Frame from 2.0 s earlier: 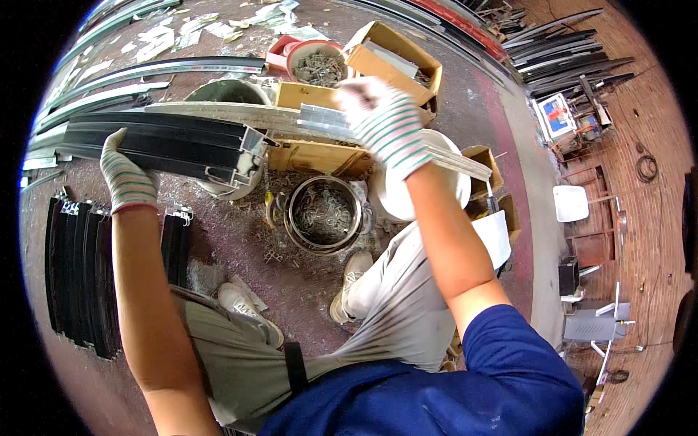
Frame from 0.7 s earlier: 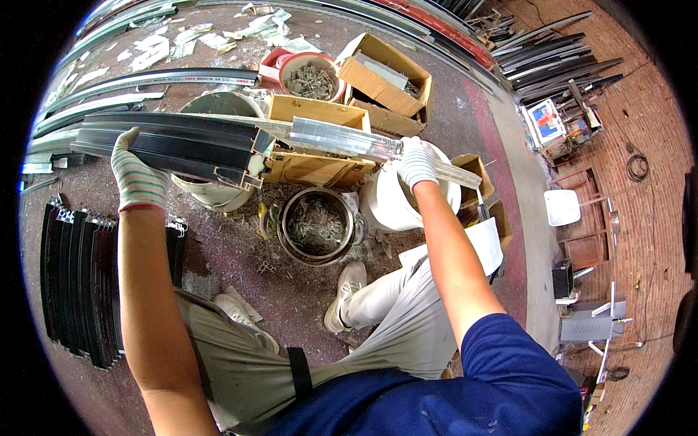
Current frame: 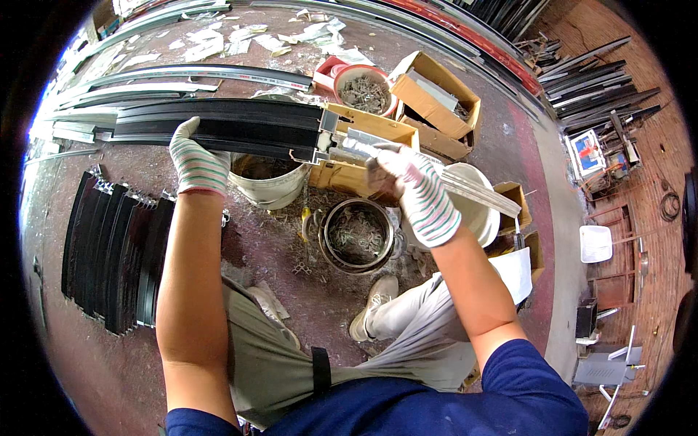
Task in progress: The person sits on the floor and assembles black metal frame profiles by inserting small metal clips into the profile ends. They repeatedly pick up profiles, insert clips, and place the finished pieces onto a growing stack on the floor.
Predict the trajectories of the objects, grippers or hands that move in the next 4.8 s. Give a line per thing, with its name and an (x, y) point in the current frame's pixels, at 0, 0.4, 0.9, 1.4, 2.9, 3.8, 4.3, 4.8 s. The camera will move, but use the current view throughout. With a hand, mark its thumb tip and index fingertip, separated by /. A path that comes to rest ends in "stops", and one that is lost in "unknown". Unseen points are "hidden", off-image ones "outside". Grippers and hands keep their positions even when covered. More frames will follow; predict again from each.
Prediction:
black metal frame profile with red tape: (218, 125) (210, 125) (198, 130) (187, 133) (189, 130) (215, 131) (211, 129) (208, 134)
silver corner connector: (340, 146) (328, 144) (315, 146) (296, 143) (297, 135) (318, 161) (314, 167) (311, 174)
silver corner connector: hidden hidden hidden hidden (379, 136) (334, 136) (326, 141) (322, 146)
left hand: (196, 116)/(203, 111) (191, 116)/(199, 109) (177, 122)/(184, 115) (166, 128)/(174, 119) (173, 122)/(181, 115) (193, 120)/(201, 115) stops
right hand: (385, 155)/(374, 153) (354, 157)/(343, 157) (329, 157)/(324, 160) (342, 133)/(331, 126) (380, 136)/(392, 115) (360, 131)/(358, 125) (342, 141)/(340, 133) (334, 145)/(345, 130)

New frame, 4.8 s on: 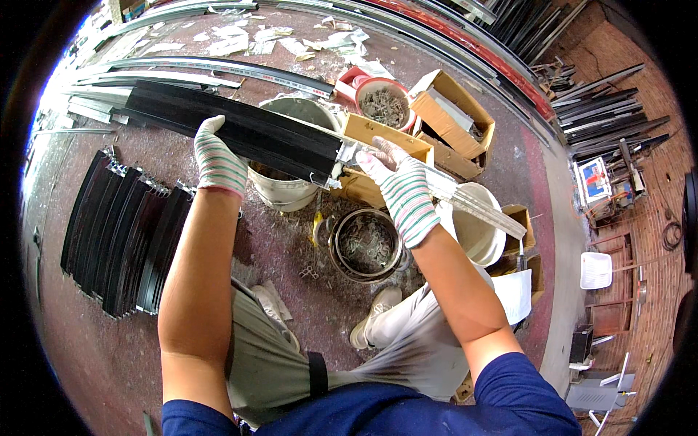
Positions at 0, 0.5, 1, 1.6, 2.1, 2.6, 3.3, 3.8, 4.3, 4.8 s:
black metal frame profile with red tape: (237, 129) (243, 130) (239, 132) (248, 134) (234, 131) (214, 145) (220, 156) (219, 156) (216, 156) (226, 167)
silver corner connector: (334, 180) (334, 183) (327, 181) (324, 172) (325, 168) (307, 189) (297, 199) (299, 205) (297, 209) (279, 216)
silver corner connector: (349, 154) (351, 155) (342, 156) (340, 134) (339, 132) (321, 152) (316, 164) (318, 172) (317, 176) (305, 178)
small dark metal clip: hidden hidden hidden hidden (363, 235) (375, 185) (332, 184) (323, 193) (320, 196) (312, 217)
left hand: (223, 113)/(233, 110) (226, 113)/(233, 109) (217, 111)/(225, 107) (202, 110)/(211, 108) (203, 107)/(211, 103) (185, 125)/(193, 122) (187, 120)/(196, 125) (190, 121)/(199, 125) (190, 121)/(199, 126) (194, 127)/(203, 134)
right hand: (362, 155)/(371, 141) (396, 144)/(372, 144) (405, 143)/(368, 146) (360, 260)/(367, 252) (363, 232)/(368, 234) (381, 179)/(378, 175) (343, 188)/(350, 184) (336, 196)/(344, 191) (331, 199)/(340, 193) (321, 241)/(315, 210)

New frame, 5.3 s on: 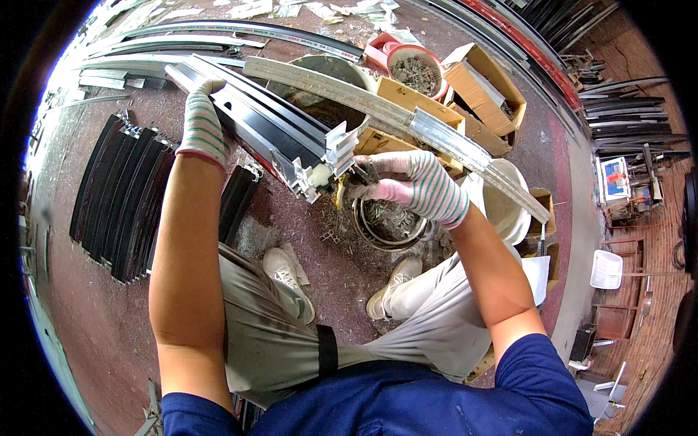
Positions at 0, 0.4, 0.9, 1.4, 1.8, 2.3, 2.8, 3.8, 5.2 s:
black metal frame profile with red tape: (253, 120) (254, 120) (259, 120) (309, 76) (290, 82) (274, 53) (264, 93) (299, 57) (281, 61)
silver corner connector: (310, 181) (314, 180) (260, 225) hidden hidden hidden hidden hidden hidden
silver corner connector: (341, 146) (343, 149) (304, 200) (99, 133) (137, 93) (126, 76) (126, 75) (127, 73) hidden
left hand: (224, 78)/(230, 83) (225, 74)/(232, 83) (237, 70)/(250, 76) (292, 86)/(320, 72) (327, 70)/(330, 68) (313, 49)/(318, 50) (310, 80)/(317, 65) (297, 59)/(299, 62) (336, 69)/(329, 62)
right hand: (372, 193)/(357, 160) (361, 184)/(355, 167) (358, 154)/(355, 112) (423, 84)/(450, 54) (387, 115)/(409, 65) (507, 206)/(510, 63) (552, 147)/(555, 88) (658, 213)/(656, 173) (447, 254)/(446, 248)

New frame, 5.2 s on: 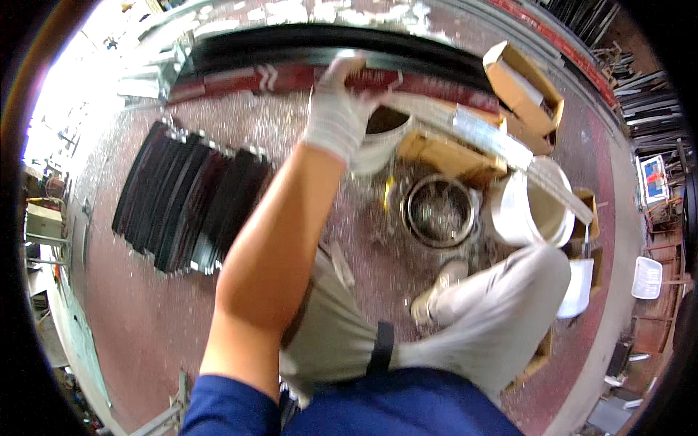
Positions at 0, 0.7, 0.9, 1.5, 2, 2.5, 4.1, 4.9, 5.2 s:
black metal frame profile with red tape: (327, 60) (329, 54) (336, 61) (330, 60) (302, 80) (291, 86) (310, 112) (359, 108) (364, 109)
small dark metal clip: hidden hidden hidden hidden (486, 128) (443, 116) (422, 149) hidden hidden
left hand: (380, 66)/(372, 61) (326, 55)/(327, 54) (318, 62)/(314, 61) (318, 60)/(319, 55) (266, 69)/(272, 64) (254, 71)/(271, 65) (274, 69)/(290, 72) (315, 61)/(330, 62) (332, 64)/(344, 65)
right hand: (494, 241)/(493, 238) (494, 158)/(489, 170) (439, 217)/(442, 214) (438, 220)/(444, 217) (489, 117)/(493, 127) (458, 110)/(461, 104) (422, 169)/(418, 140) (524, 178)/(540, 158) (519, 174)/(532, 155)

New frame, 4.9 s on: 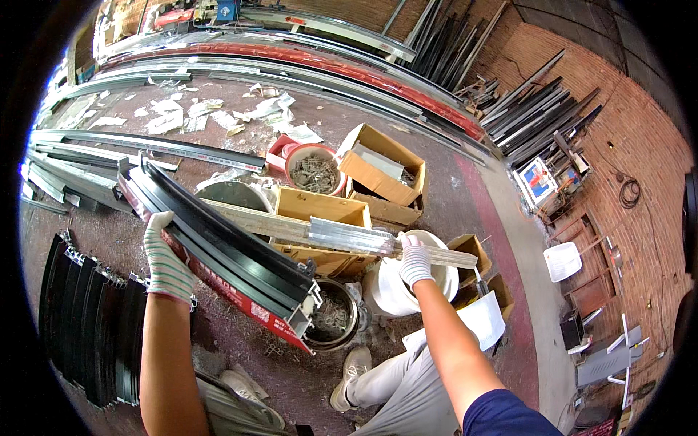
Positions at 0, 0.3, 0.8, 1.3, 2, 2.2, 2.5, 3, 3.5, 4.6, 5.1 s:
black metal frame profile with red tape: (213, 253) (217, 254) (219, 249) (212, 240) (144, 224) (136, 227) (133, 228) (144, 225) (137, 223) (138, 218) (153, 218)
silver corner connector: (394, 245) (394, 245) (392, 244) (393, 224) (273, 235) (263, 240) (264, 252) (271, 244) (256, 241) (256, 217) hidden
silver corner connector: hidden hidden hidden hidden hidden hidden hidden hidden hidden (361, 215) (290, 229)
left hand: (167, 212)/(182, 208) (182, 214)/(193, 209) (183, 212)/(194, 208) (173, 212)/(184, 205) (119, 235)/(124, 222) (113, 238)/(117, 225) (112, 238)/(117, 227) (117, 236)/(123, 220) (109, 232)/(113, 221) (111, 229)/(114, 218) (131, 225)/(134, 211)
right hand: (390, 259)/(402, 235) (385, 256)/(393, 234) (390, 255)/(396, 237) (384, 237)/(397, 219) (310, 218)/(294, 226) (299, 224)/(286, 230) (294, 231)/(286, 237) (316, 219)/(300, 218) (334, 203)/(329, 189) (346, 215)/(350, 204) (313, 226)/(305, 215)

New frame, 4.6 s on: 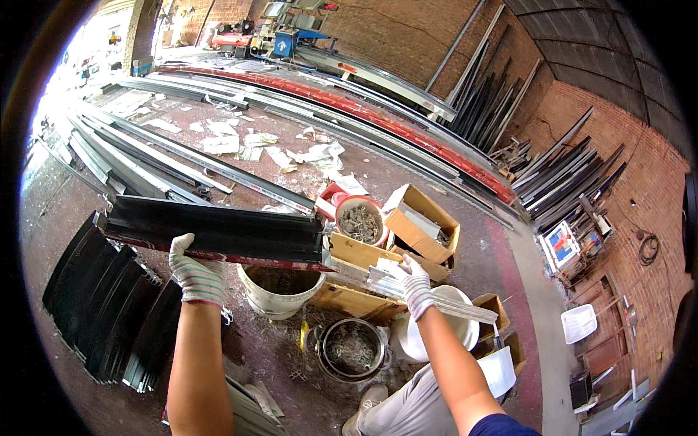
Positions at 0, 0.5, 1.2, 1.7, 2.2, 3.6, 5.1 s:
black metal frame profile with red tape: (213, 233) (227, 237) (232, 236) (230, 237) (234, 239) (251, 243) (205, 258)
silver corner connector: (327, 256) hidden hidden hidden hidden (346, 286) (309, 290)
silver corner connector: (399, 267) (350, 270) (349, 279) (346, 279) (342, 281) (355, 271) (312, 267)
left hand: (184, 235)/(186, 226) (206, 237)/(208, 226) (208, 238)/(214, 228) (206, 239)/(211, 229) (211, 240)/(213, 236) (219, 230)/(223, 225) (168, 239)/(174, 236)
right hand: (387, 265)/(391, 257) (372, 270)/(362, 261) (363, 283)/(356, 274) (357, 284)/(356, 270) (347, 287)/(350, 275) (342, 358)/(346, 356) (341, 307)/(346, 304)

